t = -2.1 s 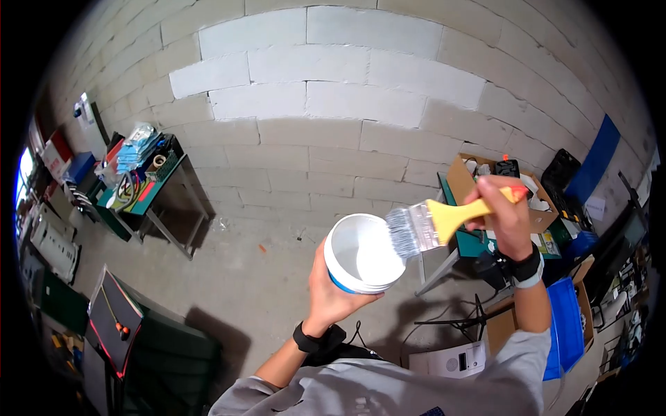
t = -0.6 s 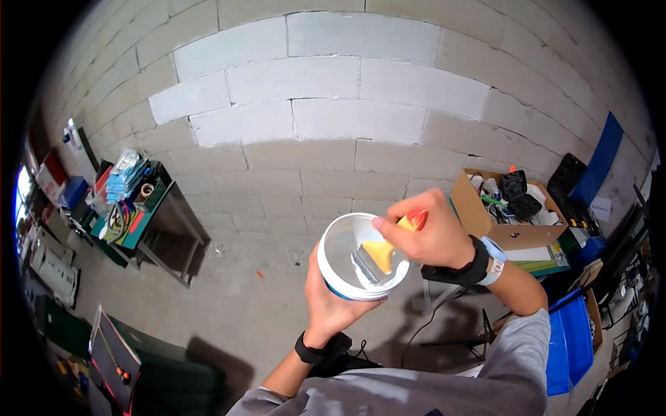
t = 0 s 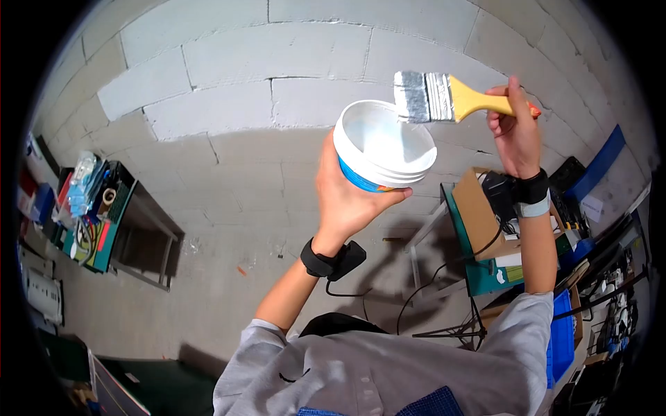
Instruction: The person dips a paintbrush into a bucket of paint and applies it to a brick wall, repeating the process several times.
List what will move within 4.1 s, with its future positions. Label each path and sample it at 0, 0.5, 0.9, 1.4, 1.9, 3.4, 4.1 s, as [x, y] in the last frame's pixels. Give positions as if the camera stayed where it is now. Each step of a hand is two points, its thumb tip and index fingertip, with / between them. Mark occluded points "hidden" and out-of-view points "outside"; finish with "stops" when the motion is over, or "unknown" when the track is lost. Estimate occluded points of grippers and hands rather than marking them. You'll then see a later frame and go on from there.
small white paint bucket: [384, 147] [367, 118] [370, 96] [346, 101] [273, 99] [343, 103] [339, 102]
yellow-handled paintbrush: [462, 100] [420, 39] [412, 30] [434, 37] [354, 17] [354, 13] [457, 41]
left hand: [407, 188]/[354, 123] [384, 145]/[349, 109] [387, 118]/[351, 86] [353, 121]/[331, 90] [275, 122]/[268, 88] [349, 123]/[332, 91] [346, 120]/[328, 92]
right hand: [515, 76]/[484, 88] [446, 32]/[433, 39] [431, 29]/[423, 31] [442, 41]/[443, 39] [352, 20]/[356, 16] [374, 10]/[366, 14] [469, 44]/[466, 44]

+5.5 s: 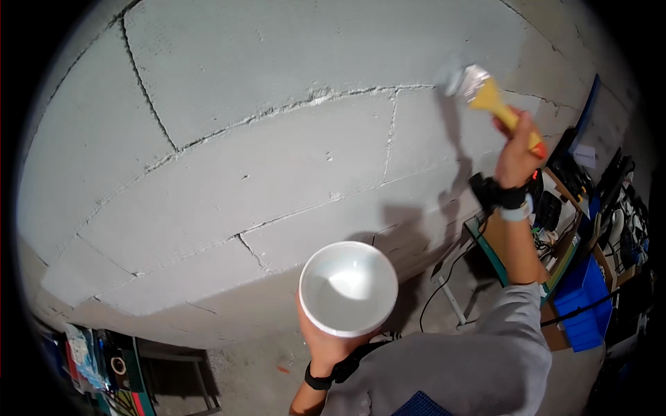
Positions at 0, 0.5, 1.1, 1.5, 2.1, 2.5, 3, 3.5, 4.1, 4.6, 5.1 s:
small white paint bucket: [349, 289] [355, 286] [351, 299] [362, 287] [349, 297] [371, 284] [394, 281] [380, 291] [332, 317] [313, 317] [342, 301]
yellow-handled paintbrush: [490, 99] [407, 59] [363, 119] [466, 27] [386, 72] [508, 113] [469, 67] [408, 102] [495, 112] [311, 69] [286, 103]
left hand: [376, 325]/[318, 277] [384, 316]/[326, 277] [382, 332]/[321, 287] [392, 317]/[331, 274] [379, 329]/[323, 284] [398, 319]/[345, 275] [416, 315]/[369, 265] [405, 321]/[348, 276] [358, 347]/[302, 298] [348, 351]/[283, 300] [380, 333]/[315, 286]
right hand: [524, 110]/[507, 104] [444, 47]/[435, 45] [399, 104]/[390, 104] [505, 26]/[489, 21] [422, 61]/[414, 62] [528, 124]/[519, 119] [503, 66]/[488, 67] [451, 86]/[440, 91] [521, 123]/[508, 118] [341, 68]/[343, 61] [340, 128]/[342, 123]

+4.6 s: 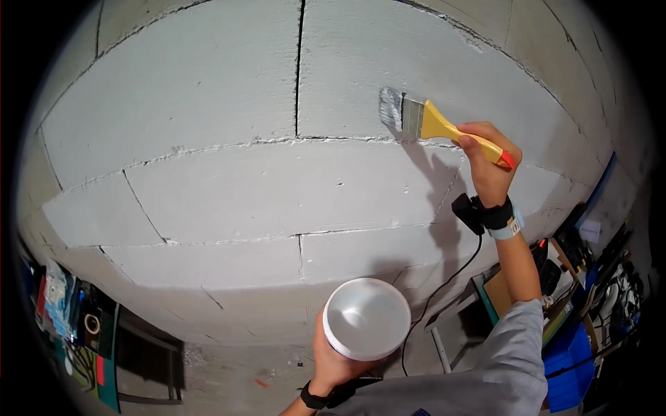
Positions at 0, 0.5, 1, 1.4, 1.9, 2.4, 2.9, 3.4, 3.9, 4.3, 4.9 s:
small white paint bucket: [366, 319] [393, 309] [428, 298] [415, 313] [399, 308] [409, 307] [421, 299] [410, 313] [407, 304] [395, 308] [406, 301]
yellow-handled paintbrush: [437, 123] [418, 140] [487, 103] [518, 159] [512, 101] [492, 140] [541, 135] [420, 137] [538, 153] [448, 115] [519, 185]
left hand: [390, 354]/[341, 300] [420, 341]/[372, 293] [450, 321]/[403, 289] [437, 339]/[393, 299] [420, 335]/[376, 297] [431, 339]/[391, 293] [441, 330]/[405, 286] [435, 347]/[395, 291] [425, 335]/[389, 293] [418, 338]/[379, 295] [423, 334]/[388, 290]
right hand: [459, 131]/[459, 125] [450, 171]/[452, 167] [515, 124]/[514, 126] [532, 179]/[533, 182] [529, 123]/[528, 125] [515, 164]/[513, 169] [545, 156]/[544, 151] [458, 160]/[456, 160] [540, 171]/[540, 166] [475, 143]/[472, 144] [524, 203]/[525, 199]

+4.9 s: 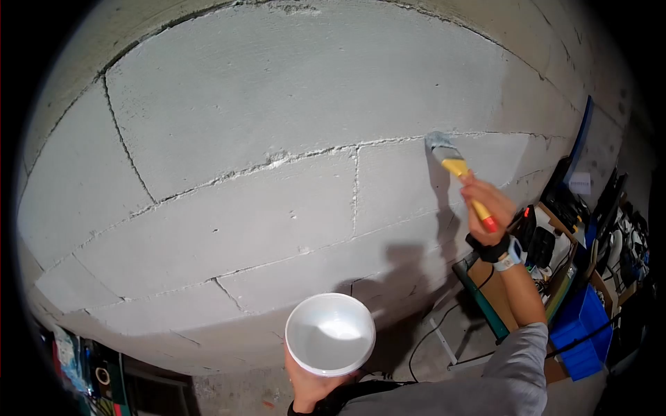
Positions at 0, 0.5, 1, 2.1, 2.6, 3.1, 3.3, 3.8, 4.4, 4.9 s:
small white paint bucket: [330, 334] [348, 336] [346, 342] [332, 347] [321, 352] [296, 360] [272, 369] [271, 357] [319, 342] [283, 356]
yellow-handled paintbrush: [456, 167] [295, 127] [427, 196] [302, 192] [410, 173] [479, 121] [422, 130] [183, 173] [469, 114] [155, 152]
left hand: [355, 368]/[308, 323] [370, 372]/[327, 318] [368, 379]/[326, 327] [357, 382]/[308, 335] [346, 385]/[298, 342] [324, 395]/[282, 349] [297, 405]/[260, 361] [294, 389]/[263, 349] [342, 376]/[306, 333] [305, 391]/[270, 348]
right hand: [469, 190]/[466, 185] [334, 151]/[332, 148] [426, 217]/[421, 209] [347, 213]/[319, 204] [423, 193]/[416, 182] [475, 124]/[478, 116] [413, 132]/[419, 125] [205, 175]/[194, 161] [467, 118]/[469, 112] [158, 163]/[157, 164]

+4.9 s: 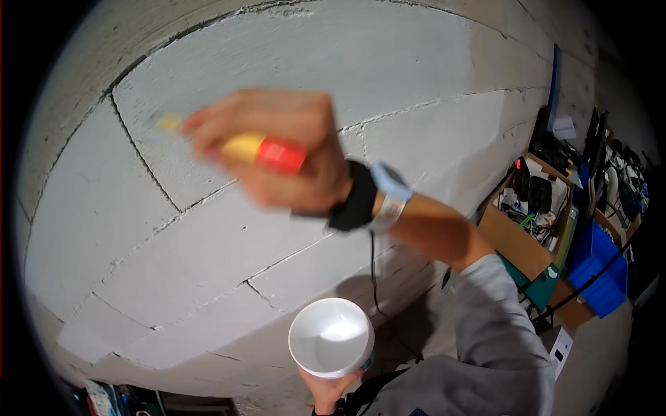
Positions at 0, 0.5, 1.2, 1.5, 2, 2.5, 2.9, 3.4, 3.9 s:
small white paint bucket: [331, 338] [387, 309] [319, 368] [339, 351] [391, 315] [316, 353] [285, 363] [323, 343] [401, 293]
yellow-handled paintbrush: [208, 136] [489, 68] [113, 191] [305, 38] [476, 37] [416, 33] [211, 66] [404, 41] [490, 37]
left hand: [361, 366]/[316, 335] [416, 336]/[375, 301] [351, 396]/[302, 359] [372, 377]/[320, 344] [423, 339]/[378, 307] [345, 381]/[300, 345] [313, 395]/[270, 355] [354, 372]/[311, 337] [434, 314]/[387, 290]
right hand: [210, 147]/[213, 145] [494, 64]/[494, 61] [137, 206]/[129, 203] [334, 22]/[323, 21] [489, 41]/[484, 38] [405, 32]/[408, 31] [226, 72]/[222, 66] [430, 42]/[423, 33] [501, 50]/[500, 41]

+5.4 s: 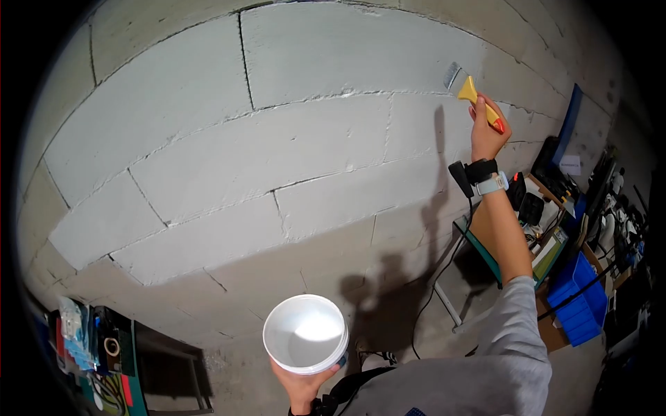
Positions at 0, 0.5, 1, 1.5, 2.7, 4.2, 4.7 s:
small white paint bucket: [306, 334] [319, 261] [311, 266] [288, 287] [285, 273] [253, 286] [306, 246]
yellow-handled paintbrush: [468, 92] [449, 78] [408, 82] [322, 81] [352, 81] [288, 47] [491, 67]
left hand: [338, 362]/[284, 329] [345, 284]/[302, 262] [329, 296]/[300, 260] [301, 321]/[279, 281] [303, 305]/[277, 267] [277, 313]/[249, 281] [325, 271]/[295, 243]
right hand: [481, 95]/[477, 92] [443, 79]/[447, 77] [397, 86]/[403, 85] [332, 85]/[331, 79] [349, 87]/[349, 83] [305, 48]/[302, 46] [492, 65]/[493, 64]

